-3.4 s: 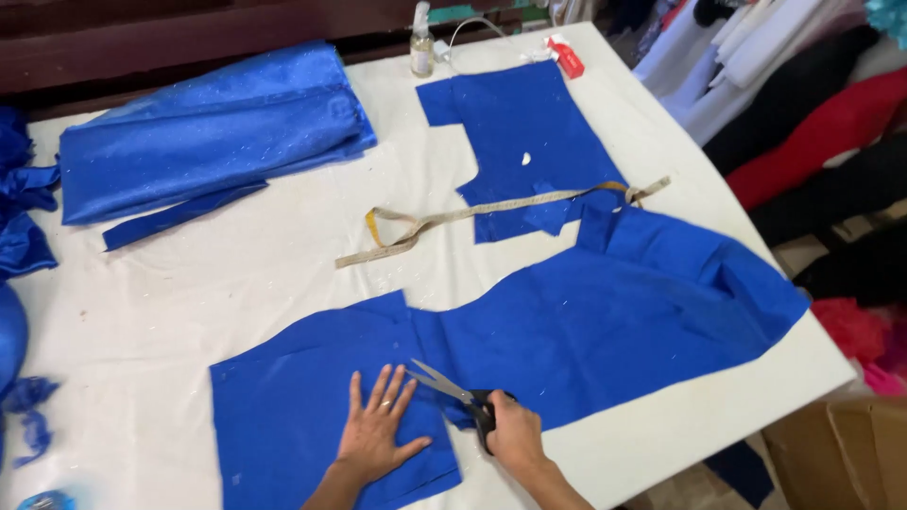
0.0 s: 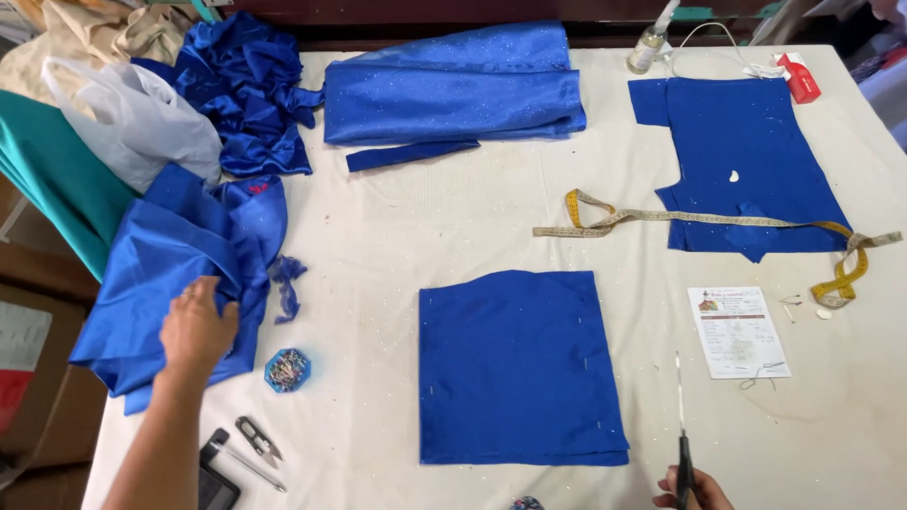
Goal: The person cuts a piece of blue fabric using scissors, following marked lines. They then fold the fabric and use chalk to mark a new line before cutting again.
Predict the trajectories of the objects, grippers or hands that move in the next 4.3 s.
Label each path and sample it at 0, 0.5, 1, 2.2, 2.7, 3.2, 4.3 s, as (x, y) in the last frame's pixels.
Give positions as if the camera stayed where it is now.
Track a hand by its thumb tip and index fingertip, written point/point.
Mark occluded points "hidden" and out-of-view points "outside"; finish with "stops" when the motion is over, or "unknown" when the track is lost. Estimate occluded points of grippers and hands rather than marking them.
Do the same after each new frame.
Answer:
black-handled fabric scissors: (683, 442) (689, 401) (683, 362) (699, 358) (699, 358) (699, 358) (707, 425)
left hand: (235, 306)/(217, 282) (476, 451)/(462, 415) (498, 466)/(472, 442) (425, 332)/(421, 317) (432, 353)/(418, 337) (426, 435)/(414, 426) (443, 386)/(454, 364)
right hand: (674, 476)/(670, 473) (700, 438)/(704, 419) (700, 395)/(706, 370) (575, 322)/(576, 296) (580, 325)/(585, 305) (587, 329)/(593, 298) (707, 463)/(716, 467)

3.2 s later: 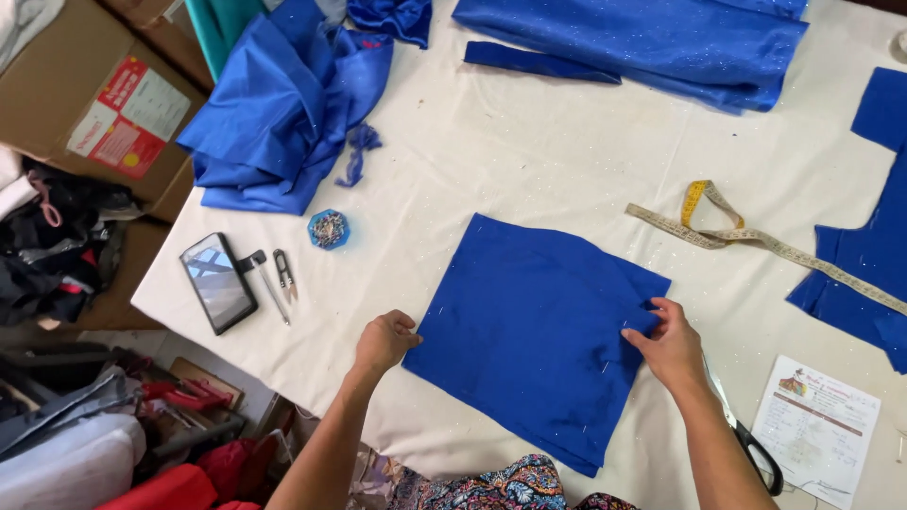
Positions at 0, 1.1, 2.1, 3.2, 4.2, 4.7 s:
black-handled fabric scissors: (737, 428) (701, 493) (372, 437) (380, 397) (385, 381) (388, 367)
left hand: (419, 345)/(413, 331) (455, 311)/(476, 298) (436, 329)/(470, 308) stops
right hand: (628, 334)/(655, 306) outside (347, 453)/(371, 471) (360, 417)/(387, 431) (365, 402)/(390, 419) (370, 384)/(394, 401)

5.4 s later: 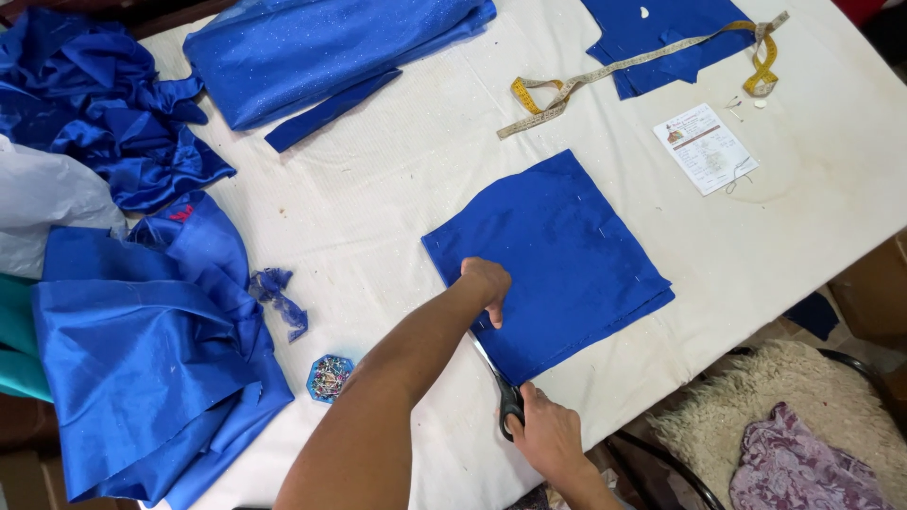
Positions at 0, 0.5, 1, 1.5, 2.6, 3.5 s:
black-handled fabric scissors: (505, 385) (496, 371) (490, 370) (493, 366) (499, 354) (458, 304)
left hand: (500, 331)/(491, 301) (500, 330)/(493, 294) (499, 332)/(495, 293) (500, 329)/(494, 291) (497, 323)/(489, 307) (499, 312)/(489, 303)
right hand: (510, 416)/(526, 398) (502, 404)/(519, 389) (485, 395)/(515, 378) (492, 396)/(519, 379) (485, 366)/(501, 354) (472, 333)/(474, 346)

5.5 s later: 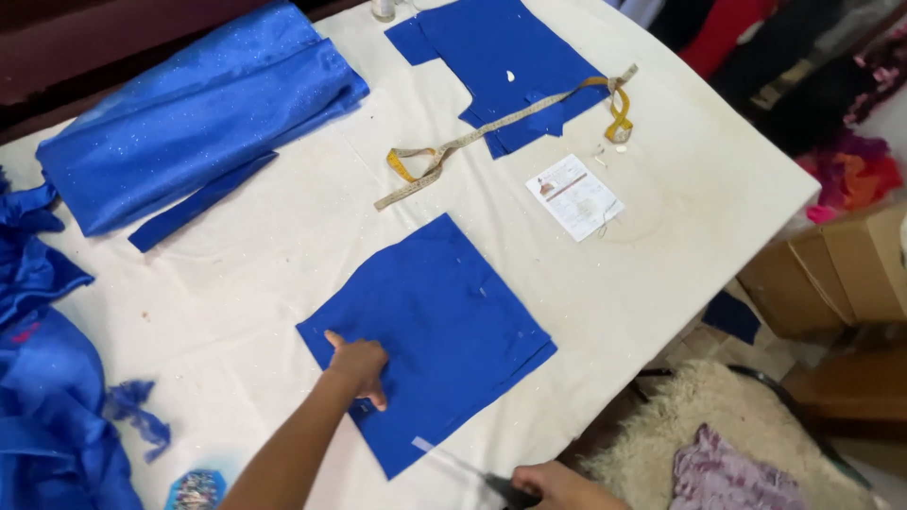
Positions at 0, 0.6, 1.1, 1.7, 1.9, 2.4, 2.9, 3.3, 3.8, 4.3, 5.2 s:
black-handled fabric scissors: (485, 479) (596, 386) (640, 366) (631, 311) (624, 304) (605, 299) (596, 298) (591, 301) (584, 308) (583, 312) (577, 317)
left hand: (382, 411)/(377, 372) (375, 398)/(374, 365) (418, 386)/(418, 364) (556, 356)/(547, 349) (556, 346)/(547, 348) (542, 352)/(542, 348) (566, 349)/(556, 350) (570, 355)/(565, 355) (546, 343)/(550, 346) stops
right hand: outside/(527, 502) (604, 412)/(633, 406) (654, 388)/(671, 390) (654, 309)/(640, 316) (648, 304)/(639, 314) (628, 293)/(625, 302) (622, 291)/(621, 297) (615, 297)/(617, 294) (609, 306)/(611, 305) (607, 314)/(614, 305) (600, 320)/(607, 310)

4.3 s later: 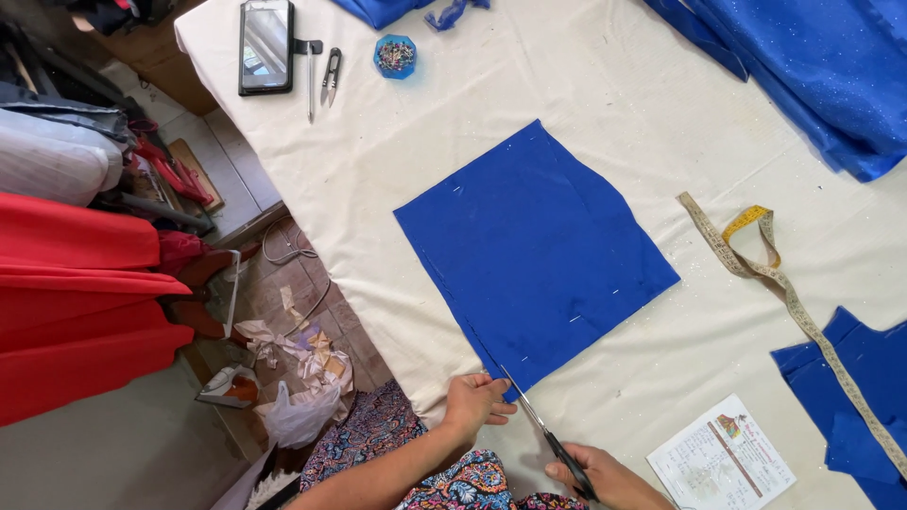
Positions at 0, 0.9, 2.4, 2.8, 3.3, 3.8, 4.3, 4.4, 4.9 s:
black-handled fabric scissors: (548, 433) (542, 425) (522, 396) (514, 387) (506, 374) (496, 361) (488, 350) (488, 349) (479, 339)
thin blue fabric trimming: hidden hidden (496, 370) (492, 366) (488, 362) (485, 358) stops
left hand: (509, 380)/(504, 386) (509, 382)/(509, 385) (509, 385)/(503, 396) (507, 387)/(506, 396) (505, 387)/(503, 396) (499, 387)/(493, 400) stops
right hand: (545, 464)/(556, 477) (537, 453)/(550, 467) (516, 423)/(513, 431) (508, 411)/(498, 413) (498, 399)/(515, 417) (489, 383)/(509, 405) (480, 371)/(499, 394) (480, 370)/(497, 392) (470, 357)/(491, 382)

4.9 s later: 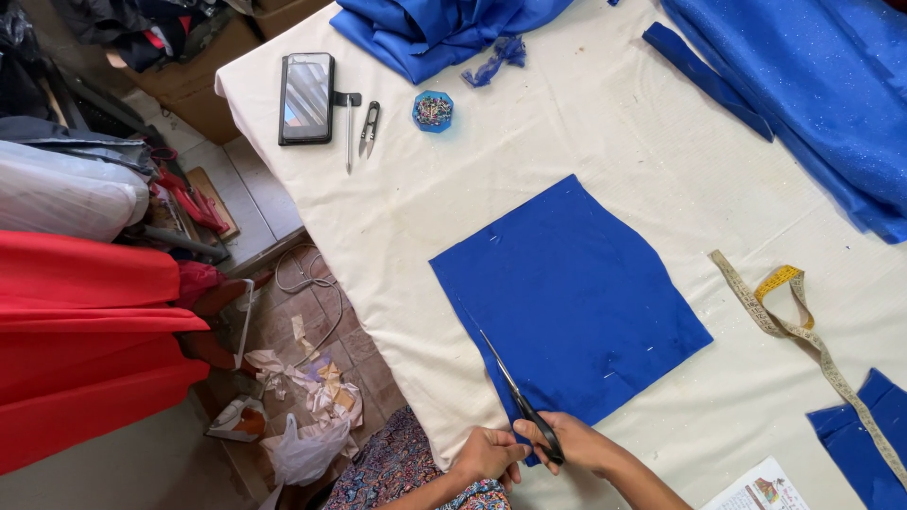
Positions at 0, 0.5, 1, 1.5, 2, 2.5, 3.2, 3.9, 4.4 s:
black-handled fabric scissors: (520, 401) (515, 389) (512, 384) (508, 382) (510, 374) (505, 367) (493, 345) (482, 329) (477, 320)
left hand: (529, 447)/(525, 463) (527, 448)/(527, 460) (464, 375)/(465, 388) (474, 268)/(480, 249) (479, 269)/(469, 259) stops
right hand: (513, 421)/(533, 446) (506, 413)/(529, 440) (502, 408)/(528, 432) (501, 402)/(524, 437) (497, 392)/(513, 415) (496, 387)/(520, 413) (484, 365)/(507, 385) (473, 347)/(494, 368) (464, 333)/(482, 353)

